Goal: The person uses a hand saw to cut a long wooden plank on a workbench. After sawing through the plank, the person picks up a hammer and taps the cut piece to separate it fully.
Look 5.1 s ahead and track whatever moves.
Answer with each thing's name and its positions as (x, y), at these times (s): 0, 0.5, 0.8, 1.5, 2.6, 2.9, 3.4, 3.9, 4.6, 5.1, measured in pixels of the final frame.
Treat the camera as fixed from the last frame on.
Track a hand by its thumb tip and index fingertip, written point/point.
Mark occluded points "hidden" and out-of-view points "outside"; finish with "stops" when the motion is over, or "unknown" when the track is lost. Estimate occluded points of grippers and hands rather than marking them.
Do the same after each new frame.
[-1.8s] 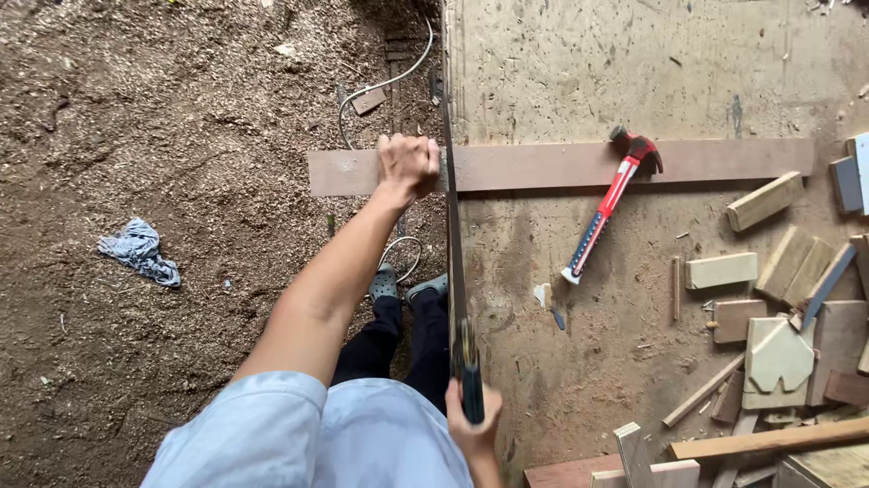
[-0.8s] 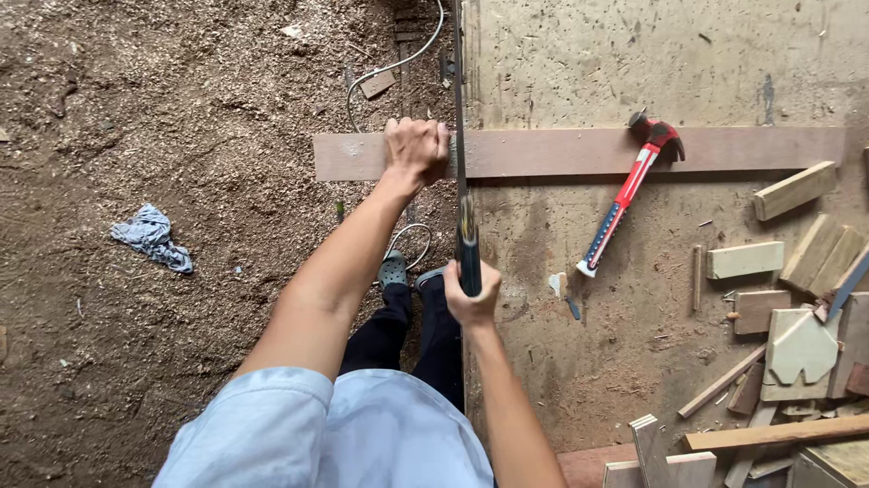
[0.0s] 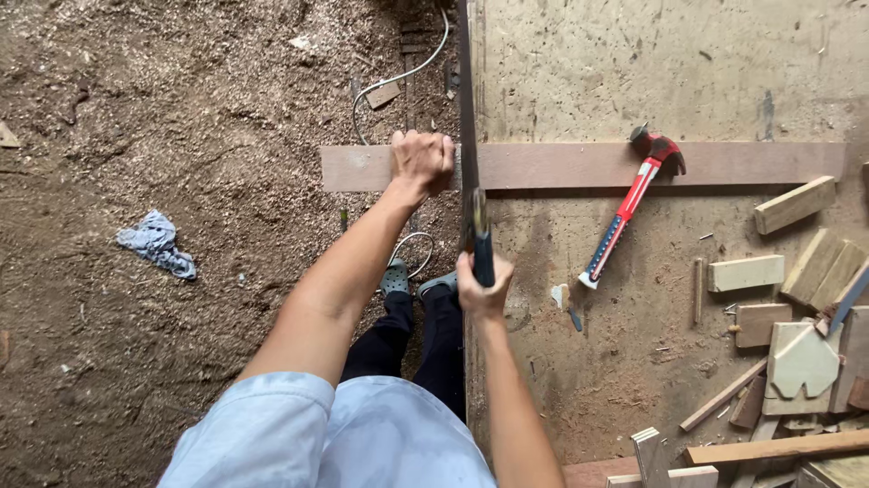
hand saw with dark handle: (471, 156) (471, 186) (470, 210) (469, 223) (474, 171) (478, 209) (472, 172) (472, 269) (473, 260) (469, 238)
right hand: (462, 259)/(462, 273) (467, 292)/(470, 316) (459, 314)/(465, 334) (458, 330)/(463, 350) (466, 273)/(466, 292) (462, 307)/(462, 328) (465, 271)/(464, 288) (466, 376)/(469, 399) (469, 368)/(471, 387) (462, 349)/(466, 373)

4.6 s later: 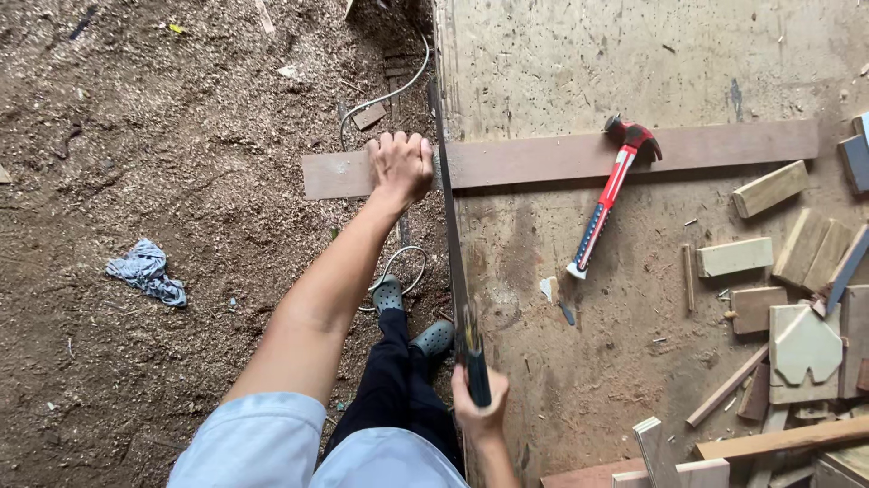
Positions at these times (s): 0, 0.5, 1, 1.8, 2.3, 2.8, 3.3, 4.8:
hand saw with dark handle: (456, 258) (451, 235) (446, 180) (450, 197) (449, 172) (450, 232) (459, 178) (449, 199)
right hand: (458, 368)/(461, 388) (449, 349)/(455, 373) (447, 278)/(449, 298) (445, 298)/(448, 317) (446, 271)/(449, 290) (448, 348)/(451, 369) (470, 266)/(469, 281) (443, 310)/(445, 332)

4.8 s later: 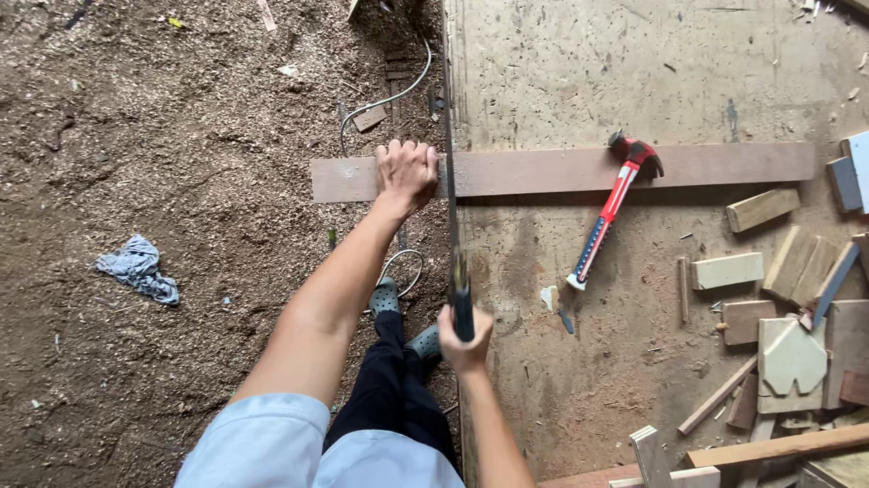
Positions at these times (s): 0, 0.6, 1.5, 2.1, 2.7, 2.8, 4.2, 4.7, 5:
hand saw with dark handle: (452, 203) (450, 223) (451, 170) (456, 194) (460, 236) (453, 181) (456, 257) (449, 192) (454, 251)
right hand: (444, 312)/(445, 334) (440, 335)/(443, 356) (452, 262)/(452, 280) (453, 291)/(452, 310) (455, 331)/(455, 348) (452, 269)/(452, 282) (459, 359)/(462, 375) (439, 278)/(440, 292) (453, 355)/(457, 373)

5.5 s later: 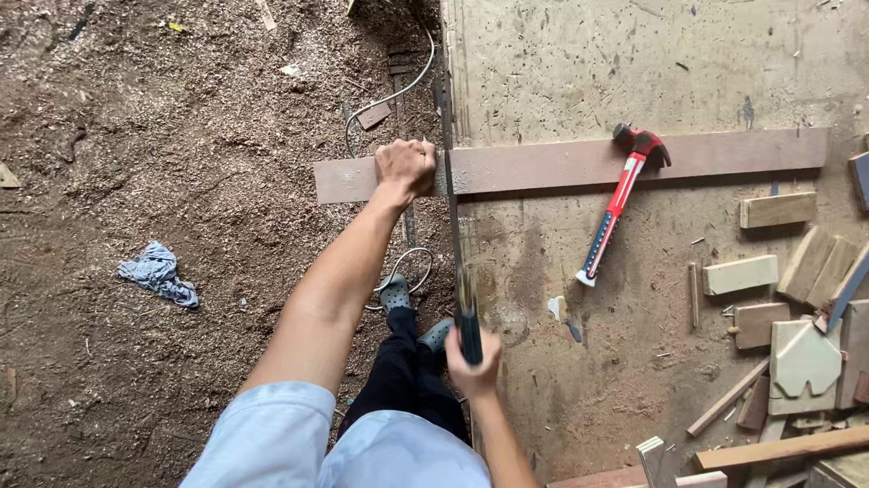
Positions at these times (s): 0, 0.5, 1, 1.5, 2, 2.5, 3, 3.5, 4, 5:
hand saw with dark handle: (455, 230) (455, 176) (456, 161) (457, 232) (463, 248) (458, 232) (456, 193) (452, 185) (456, 238) (456, 228)
right hand: (450, 328)/(451, 347) (454, 278)/(456, 296) (451, 263)/(456, 282) (455, 326)/(459, 343) (459, 352)/(461, 368) (458, 339)/(462, 359) (449, 302)/(448, 316) (450, 279)/(452, 298) (453, 343)/(455, 363) (451, 334)/(454, 354)

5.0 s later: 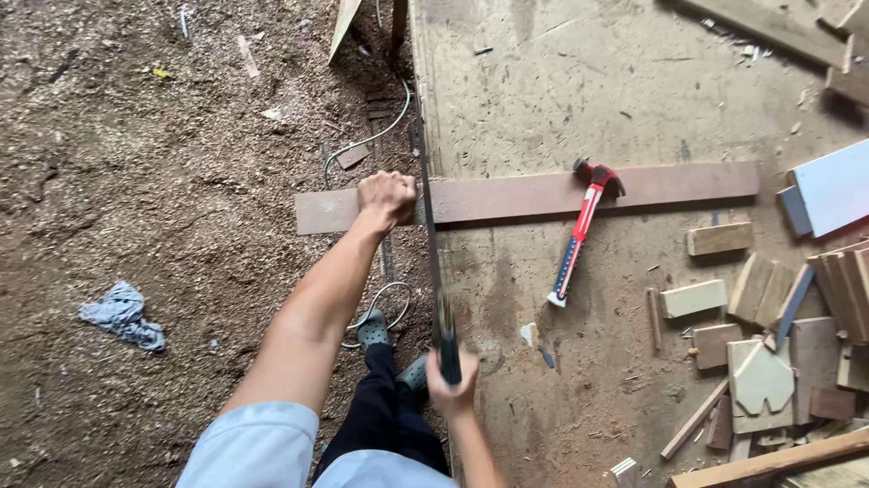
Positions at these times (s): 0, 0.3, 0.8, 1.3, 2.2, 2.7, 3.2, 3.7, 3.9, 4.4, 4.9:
hand saw with dark handle: (433, 251) (433, 234) (438, 271) (434, 281) (433, 251) (434, 287) (432, 244) (430, 215) (434, 271) (435, 218) (431, 217)
right hand: (431, 353)/(435, 373) (434, 335)/(436, 353) (441, 377)/(443, 395) (429, 391)/(436, 408) (435, 355)/(443, 375) (426, 392)/(431, 410) (426, 349)/(430, 367) (434, 304)/(436, 323) (432, 382)/(440, 403) (433, 320)/(439, 341) (433, 313)/(436, 330)

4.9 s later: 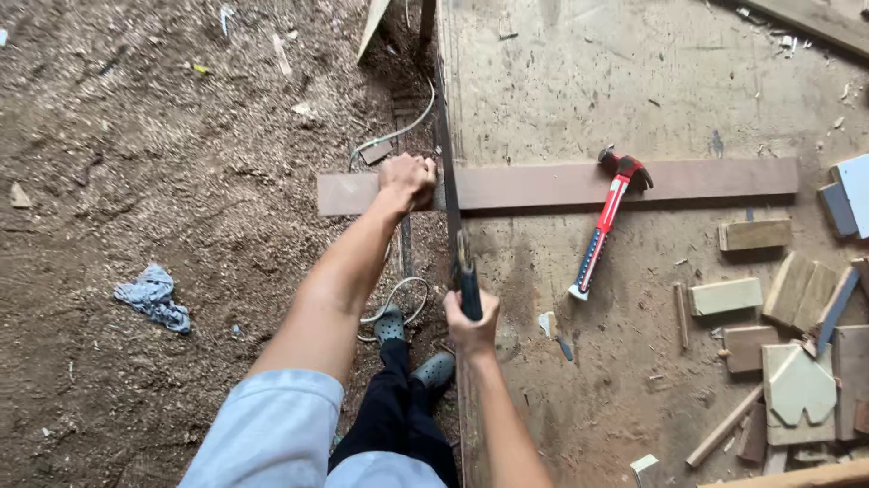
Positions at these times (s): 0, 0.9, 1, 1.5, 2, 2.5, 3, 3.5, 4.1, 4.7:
hand saw with dark handle: (452, 203) (450, 244) (450, 282) (453, 222) (451, 202) (452, 254) (460, 286) (448, 229) (456, 231) (428, 258)
long wooden plank: (559, 184) (558, 190) (554, 188) (561, 187) (561, 181) (553, 182) (547, 185) (550, 205) (560, 229) (597, 223)
left hand: (422, 161)/(416, 176) (425, 163)/(415, 187) (425, 163)/(415, 183) (425, 165)/(414, 187) (427, 160)/(419, 183) (426, 164)/(419, 190) (424, 168)/(421, 185) (423, 185)/(423, 196) (437, 189)/(430, 208) (386, 184)/(384, 212)
right hand: (451, 299)/(453, 315) (441, 358)/(444, 381) (444, 401)/(449, 416) (445, 318)/(449, 338) (447, 288)/(449, 307) (450, 352)/(455, 368) (460, 389)/(470, 409) (446, 308)/(450, 324) (453, 293)/(458, 311) (434, 333)/(439, 346)

